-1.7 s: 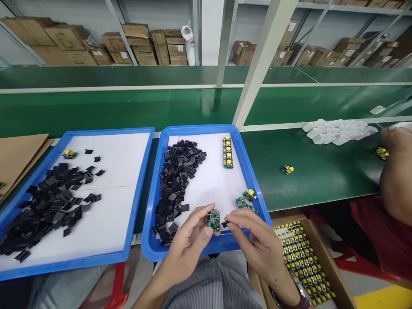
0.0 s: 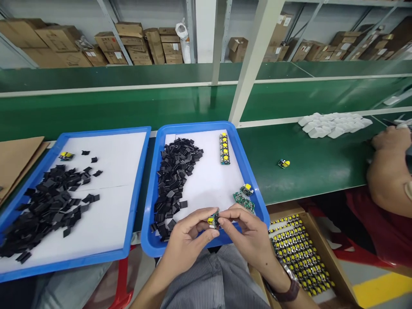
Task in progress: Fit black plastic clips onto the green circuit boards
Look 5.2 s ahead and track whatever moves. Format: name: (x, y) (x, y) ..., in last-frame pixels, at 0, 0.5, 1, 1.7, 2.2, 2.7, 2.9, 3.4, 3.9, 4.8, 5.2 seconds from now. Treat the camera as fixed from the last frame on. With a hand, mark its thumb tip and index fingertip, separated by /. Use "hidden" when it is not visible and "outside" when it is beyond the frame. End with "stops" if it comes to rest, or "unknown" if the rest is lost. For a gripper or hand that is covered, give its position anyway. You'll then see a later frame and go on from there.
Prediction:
green circuit board with yellow transformer: (213, 221) (213, 222) (215, 220) (215, 223) (213, 223) (208, 222) (209, 221) (257, 190) (268, 175) (282, 156) (282, 156)
green circuit board with yellow transformer: (239, 197) (239, 197) (239, 197) (239, 197) (239, 197) (239, 197) (239, 197) (239, 197) (236, 196) (212, 210) (197, 218)
black plastic clip: (217, 220) hidden hidden hidden (216, 218) (208, 220) (209, 219) hidden hidden hidden hidden
black plastic clip: hidden hidden hidden hidden hidden hidden hidden hidden hidden (190, 202) (217, 214)
left hand: (218, 231)/(217, 210) (218, 230)/(220, 212) (217, 228)/(220, 210) (212, 229)/(223, 213) (212, 228)/(214, 212) (208, 228)/(209, 212) (208, 227)/(211, 211) (225, 224)/(223, 201) (242, 213)/(250, 204) (211, 241)/(215, 230) (199, 226)/(196, 202)
right hand: (223, 218)/(219, 218) (222, 220)/(219, 222) (223, 222)/(221, 224) (223, 222)/(220, 225) (221, 232)/(216, 218) (215, 231)/(208, 221) (216, 232)/(209, 223) (262, 188)/(256, 189) (271, 158)/(272, 155) (186, 207)/(183, 210) (218, 215)/(217, 212)

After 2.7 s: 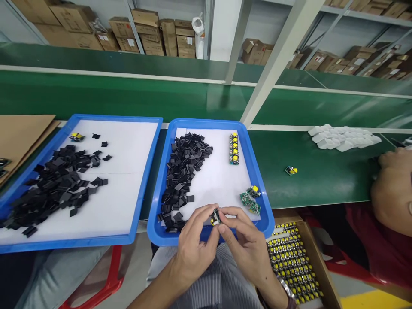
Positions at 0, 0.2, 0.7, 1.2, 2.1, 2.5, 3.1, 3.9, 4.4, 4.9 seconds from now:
green circuit board with yellow transformer: (215, 217) (216, 217) (264, 192) (276, 178) (290, 161) stops
green circuit board with yellow transformer: (246, 198) (246, 198) (246, 198) (242, 196) (219, 206) (204, 212) (223, 208) (226, 216) (224, 220) (223, 218)
black plastic clip: hidden hidden hidden hidden (196, 196) (227, 210) (230, 211) (231, 213) (229, 215) (227, 217)
left hand: (215, 223)/(218, 207) (215, 222)/(220, 206) (232, 221)/(233, 198) (246, 213)/(255, 205) (216, 236)/(221, 226) (205, 219)/(207, 196) (220, 219)/(222, 199) (224, 226)/(228, 207) (223, 227)/(228, 212) (221, 225)/(227, 209)
right hand: (223, 227)/(217, 216) (223, 228)/(217, 217) (270, 190)/(263, 191) (279, 163)/(279, 160) (193, 200)/(190, 203) (227, 211)/(226, 208) (234, 214)/(233, 211) (231, 217)/(227, 214) (232, 219)/(227, 222) (229, 215)/(226, 215)

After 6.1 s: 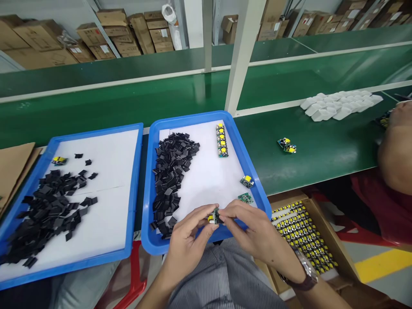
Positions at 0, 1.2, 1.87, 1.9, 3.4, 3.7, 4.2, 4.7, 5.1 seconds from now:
right hand: (224, 219)/(215, 219) (224, 214)/(216, 216) (222, 216)/(216, 218) (222, 216)/(216, 218) (215, 218)/(216, 217) (220, 221)/(223, 223) (215, 219)/(222, 225) (218, 219)/(225, 230) (220, 220)/(228, 231)

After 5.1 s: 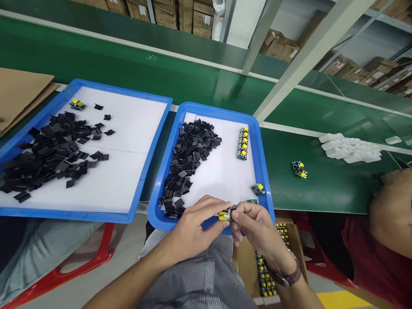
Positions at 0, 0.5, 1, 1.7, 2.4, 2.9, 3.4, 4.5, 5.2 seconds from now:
green circuit board with yellow transformer: (225, 215) (223, 214) (223, 217) (225, 218) (223, 211) (225, 212) (225, 207) (221, 206) (221, 206)
black plastic clip: (232, 211) (231, 214) (231, 217) (231, 219) (230, 213) (230, 213) (238, 207) (225, 213) (223, 214)
left hand: (224, 222)/(237, 205) (223, 221)/(232, 205) (223, 222)/(234, 207) (222, 225)/(233, 210) (222, 219)/(234, 204) (223, 220)/(236, 207) (226, 215)/(232, 201) (221, 214)/(225, 218) (220, 213)/(224, 219)
right hand: (233, 213)/(236, 225) (233, 214)/(234, 227) (230, 218)/(232, 221) (230, 216)/(231, 224) (232, 213)/(229, 210) (230, 210)/(230, 214) (242, 207)/(240, 203) (231, 217)/(227, 214) (230, 218)/(222, 213)

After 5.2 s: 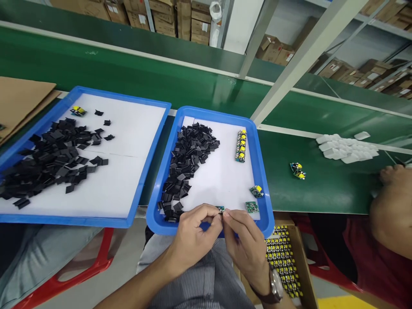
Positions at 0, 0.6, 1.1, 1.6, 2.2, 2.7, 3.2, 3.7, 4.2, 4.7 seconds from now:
black plastic clip: (222, 217) (223, 217) (227, 224) (227, 226) (251, 213) (239, 210) (231, 209) (230, 211) stops
left hand: (219, 216)/(223, 222) (220, 218)/(222, 227) (223, 225)/(226, 227) (223, 225)/(227, 227) (220, 218)/(228, 202) (219, 206)/(224, 195) (223, 216)/(225, 199) (223, 217)/(228, 203) (220, 215)/(229, 207) (218, 218)/(229, 207)
right hand: (229, 222)/(221, 216) (230, 228)/(221, 219) (230, 231)/(229, 228) (229, 228)/(229, 227) (254, 217)/(257, 210) (242, 212)/(243, 206) (232, 211)/(230, 203) (231, 210)/(229, 210) (230, 211)/(228, 213) (232, 213)/(228, 210)

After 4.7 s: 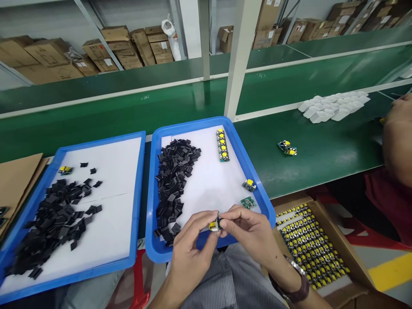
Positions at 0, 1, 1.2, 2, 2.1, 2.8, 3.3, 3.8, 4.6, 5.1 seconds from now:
green circuit board with yellow transformer: (215, 225) (212, 225) (223, 213) (282, 147) stops
green circuit board with yellow transformer: (248, 203) (248, 203) (248, 203) hidden hidden (216, 219) (220, 221) (214, 226) (220, 215) (222, 218)
black plastic clip: (220, 223) (207, 225) hidden hidden hidden hidden hidden hidden hidden hidden
black plastic clip: hidden hidden hidden hidden hidden hidden hidden (211, 210) (239, 210) (229, 219)
left hand: (214, 230)/(219, 217) (214, 231)/(212, 217) (220, 228)/(213, 207) (240, 211)/(247, 202) (231, 219)/(242, 207) (221, 227)/(225, 212) (225, 227)/(223, 209) (208, 215)/(213, 215) (221, 224)/(225, 204) (222, 228)/(222, 212)
right hand: (223, 223)/(220, 220) (213, 245)/(206, 224) (229, 217)/(226, 210) (269, 144)/(267, 139) (255, 156)/(251, 148) (193, 183)/(195, 187) (209, 187)/(202, 187) (213, 209)/(214, 211) (241, 213)/(239, 204) (233, 220)/(231, 218)

